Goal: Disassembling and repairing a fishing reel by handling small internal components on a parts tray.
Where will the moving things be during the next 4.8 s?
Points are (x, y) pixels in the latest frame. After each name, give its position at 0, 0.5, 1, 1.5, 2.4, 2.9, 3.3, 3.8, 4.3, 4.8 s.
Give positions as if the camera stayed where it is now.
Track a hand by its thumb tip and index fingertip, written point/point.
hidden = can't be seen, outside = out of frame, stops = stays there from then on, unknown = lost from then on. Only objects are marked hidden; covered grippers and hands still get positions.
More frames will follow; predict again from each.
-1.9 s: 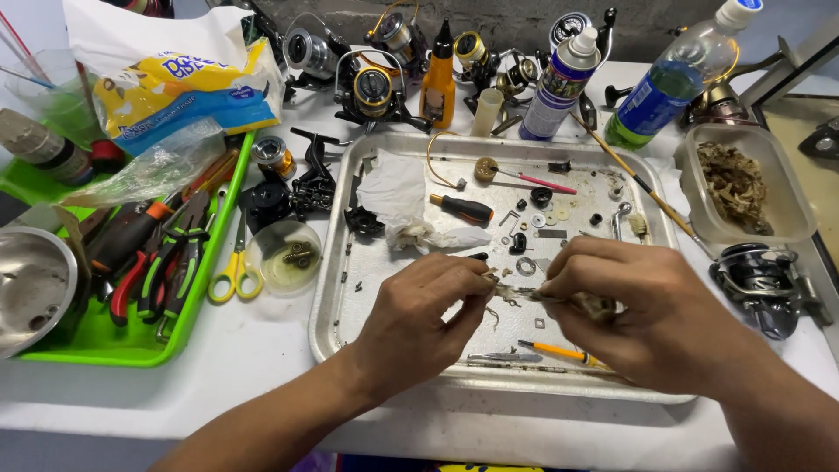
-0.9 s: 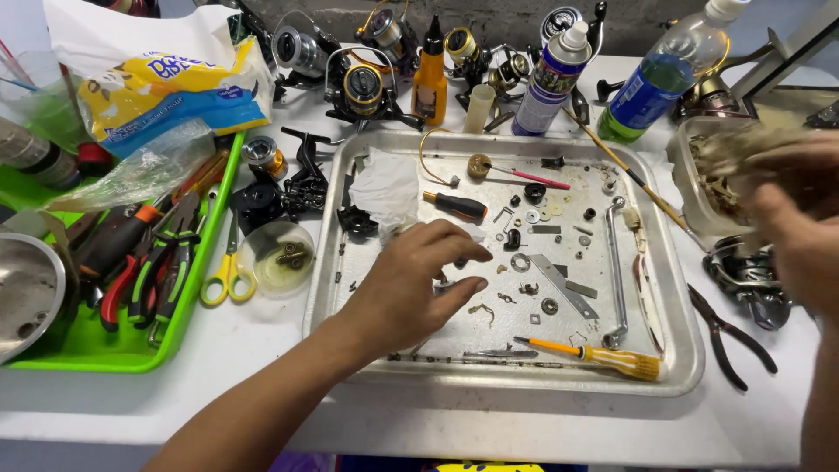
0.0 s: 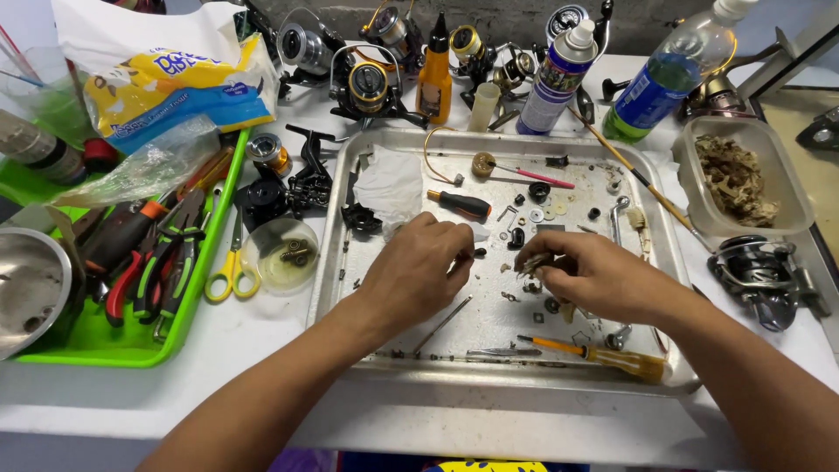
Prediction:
dirty crumpled rag: (540, 264) (525, 257) (556, 239) outside (756, 171) (563, 251) (546, 280) (530, 294) (508, 298) (521, 317)
round metal gear with axle: (448, 285) (448, 285) (448, 285) (448, 285) (448, 285) (448, 285) (454, 282) (504, 268) (493, 277) (503, 297)
left hand: (468, 259)/(467, 260) (472, 268)/(473, 278) (474, 263)/(467, 274) (701, 123)/(716, 158) (699, 129)/(730, 106) (430, 284)/(461, 274) (450, 294)/(447, 293) (491, 288)/(490, 265) (491, 295)/(484, 280) (502, 317)/(489, 301)
right hand: (542, 272)/(520, 262) (525, 279)/(510, 254) (546, 262)/(542, 243) (798, 136)/(826, 128) (736, 193)/(728, 155) (575, 254)/(537, 247) (548, 261)/(508, 243) (525, 270)/(523, 257) (514, 294)/(507, 273) (526, 311)/(525, 302)

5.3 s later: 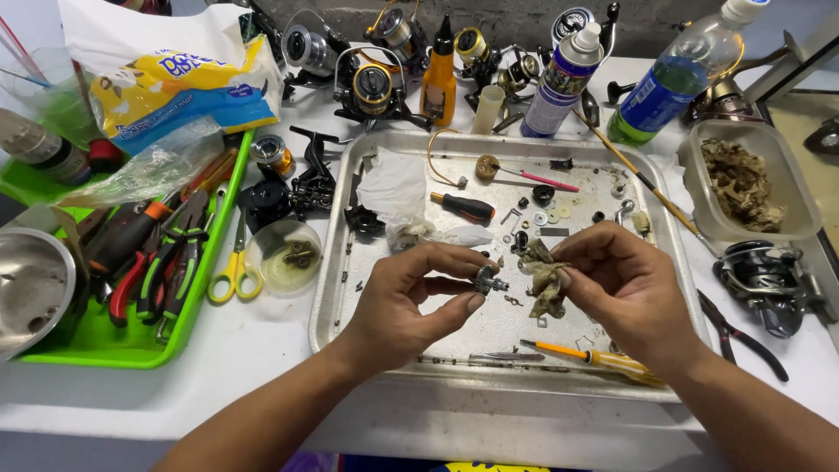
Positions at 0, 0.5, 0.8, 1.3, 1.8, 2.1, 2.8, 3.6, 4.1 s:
dirty crumpled rag: (545, 281) (531, 288) (519, 303) (517, 292) (517, 300) (521, 297) (523, 311) (526, 339) (531, 302)
round metal gear with axle: (486, 279) (496, 297) (504, 307) (503, 292) (501, 297) (503, 302) (509, 311) (511, 325) (484, 288)
left hand: (478, 300)/(479, 277) (483, 310)/(489, 285) (491, 317)/(498, 289) (497, 309)/(499, 297) (502, 315)/(506, 301) (498, 313)/(500, 302) (499, 326)/(500, 313) (502, 334)/(473, 350) (465, 292)/(474, 279)
right hand: (560, 279)/(558, 258) (546, 293)/(533, 263) (525, 309)/(516, 283) (522, 314)/(526, 303) (521, 326)/(516, 288) (526, 322)/(521, 288) (522, 331)/(529, 309) (522, 315)/(537, 320) (546, 299)/(537, 286)

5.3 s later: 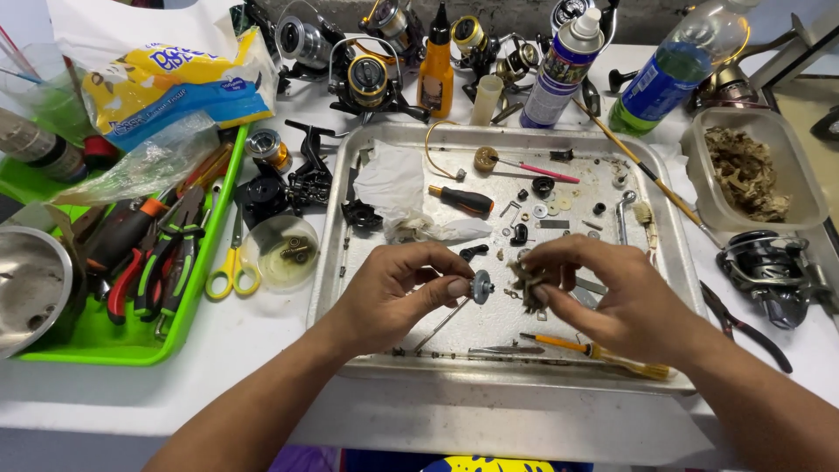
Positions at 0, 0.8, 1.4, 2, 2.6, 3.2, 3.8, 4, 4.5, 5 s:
dirty crumpled rag: (530, 283) (550, 270) (557, 273) (530, 292) (533, 272) (516, 295) (523, 302) (517, 302) (532, 284) (528, 322)
round metal gear with axle: (481, 286) (429, 291) (422, 293) hidden hidden hidden hidden hidden hidden hidden
small dark metal slider block: hidden (535, 286) (538, 279) (511, 285) (508, 298) (507, 290) (508, 291) (508, 299) (508, 305) (513, 309)
left hand: (464, 285)/(474, 278) (424, 294)/(410, 284) (402, 297)/(405, 281) (521, 311)/(509, 279) (511, 307)/(505, 286) (499, 297)/(509, 279) (506, 308)/(504, 281) (507, 318)/(500, 289) (516, 323)/(501, 291) (520, 322)/(505, 292)
right hand: (538, 297)/(522, 263) (550, 284)/(541, 265) (547, 285)/(543, 270) (534, 289)/(523, 277) (545, 280)/(541, 258) (514, 304)/(523, 284) (524, 306)/(524, 291) (523, 323)/(518, 306) (533, 292)/(534, 276) (519, 303)/(514, 304)

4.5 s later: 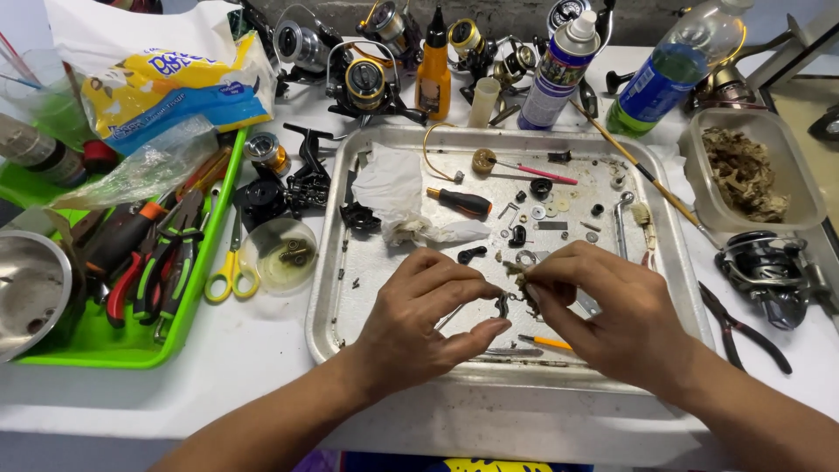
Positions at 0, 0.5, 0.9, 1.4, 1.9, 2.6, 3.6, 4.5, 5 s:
dirty crumpled rag: (526, 285) (523, 322) (520, 324) (529, 300) (514, 312) (524, 298) (509, 320) (545, 319) (515, 330)
left hand: (511, 323)/(495, 292) (514, 322)/(499, 293) (509, 329)/(504, 291) (503, 321)/(494, 287) (504, 319)/(498, 286) (498, 311)/(498, 282) (508, 343)/(504, 307) (510, 335)/(501, 306) (502, 331)/(498, 311)
right hand: (528, 292)/(528, 277) (514, 304)/(510, 305) (516, 306)/(501, 306) (530, 294)/(522, 282) (515, 315)/(506, 309) (531, 303)/(523, 289) (517, 328)/(511, 309) (517, 325)/(517, 312) (524, 335)/(503, 327)

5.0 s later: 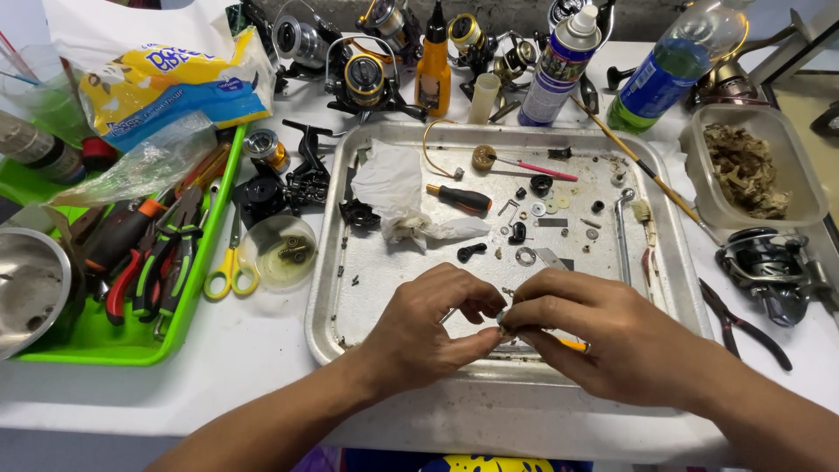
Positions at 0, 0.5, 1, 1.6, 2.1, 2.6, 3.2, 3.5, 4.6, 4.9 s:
dirty crumpled rag: (514, 328) (519, 325) (524, 328) (536, 316) (529, 287) (541, 288) (531, 294) (540, 287) (522, 321) (523, 318)
small dark metal slider block: (502, 320) (503, 319) (497, 322) (500, 317) (499, 312) (493, 304) (504, 303) (493, 293) (506, 313) (508, 312)
left hand: (501, 329)/(497, 309) (505, 333)/(498, 305) (495, 332)/(496, 311) (505, 329)/(492, 307) (505, 330)/(498, 300) (495, 317)/(490, 286) (505, 320)/(505, 295) (490, 310)/(500, 287) (501, 324)/(514, 303) (503, 324)/(517, 305)
right hand: (523, 333)/(502, 325) (530, 340)/(516, 323) (516, 333)/(506, 333) (526, 330)/(513, 322) (540, 298)/(531, 291) (528, 301)/(523, 278) (521, 307)/(514, 282) (540, 295)/(528, 272) (528, 319)/(522, 317) (525, 316)/(525, 318)

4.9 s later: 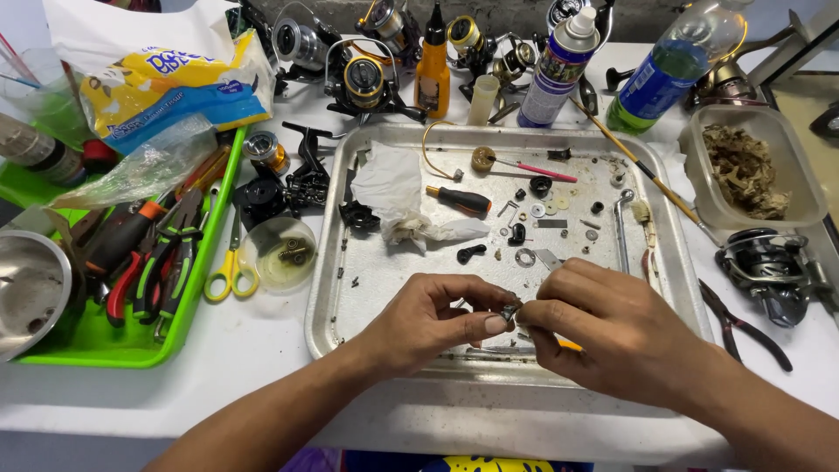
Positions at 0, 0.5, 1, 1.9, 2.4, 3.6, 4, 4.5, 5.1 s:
dirty crumpled rag: (523, 319) (541, 315) (531, 319) (525, 314) (520, 312) (566, 300) (594, 257) (587, 283) (565, 298)
small dark metal slider block: (509, 312) (510, 313) (511, 310) (508, 301) (507, 298) (493, 288) (489, 290) hidden hidden
left hand: (504, 324)/(517, 305) (501, 324)/(520, 303) (507, 319)/(519, 305) (505, 312)/(513, 295) (504, 312)/(512, 292) (478, 294)/(506, 289) (493, 307)/(489, 285) (483, 265)/(475, 279) (514, 296)/(512, 273)
right hand: (526, 316)/(525, 318) (526, 317)/(527, 305) (525, 314)/(525, 308) (512, 313)/(517, 300) (514, 322)/(514, 304) (553, 311)/(557, 285) (574, 266)/(565, 249) (577, 296)/(561, 284) (552, 320)/(560, 295)

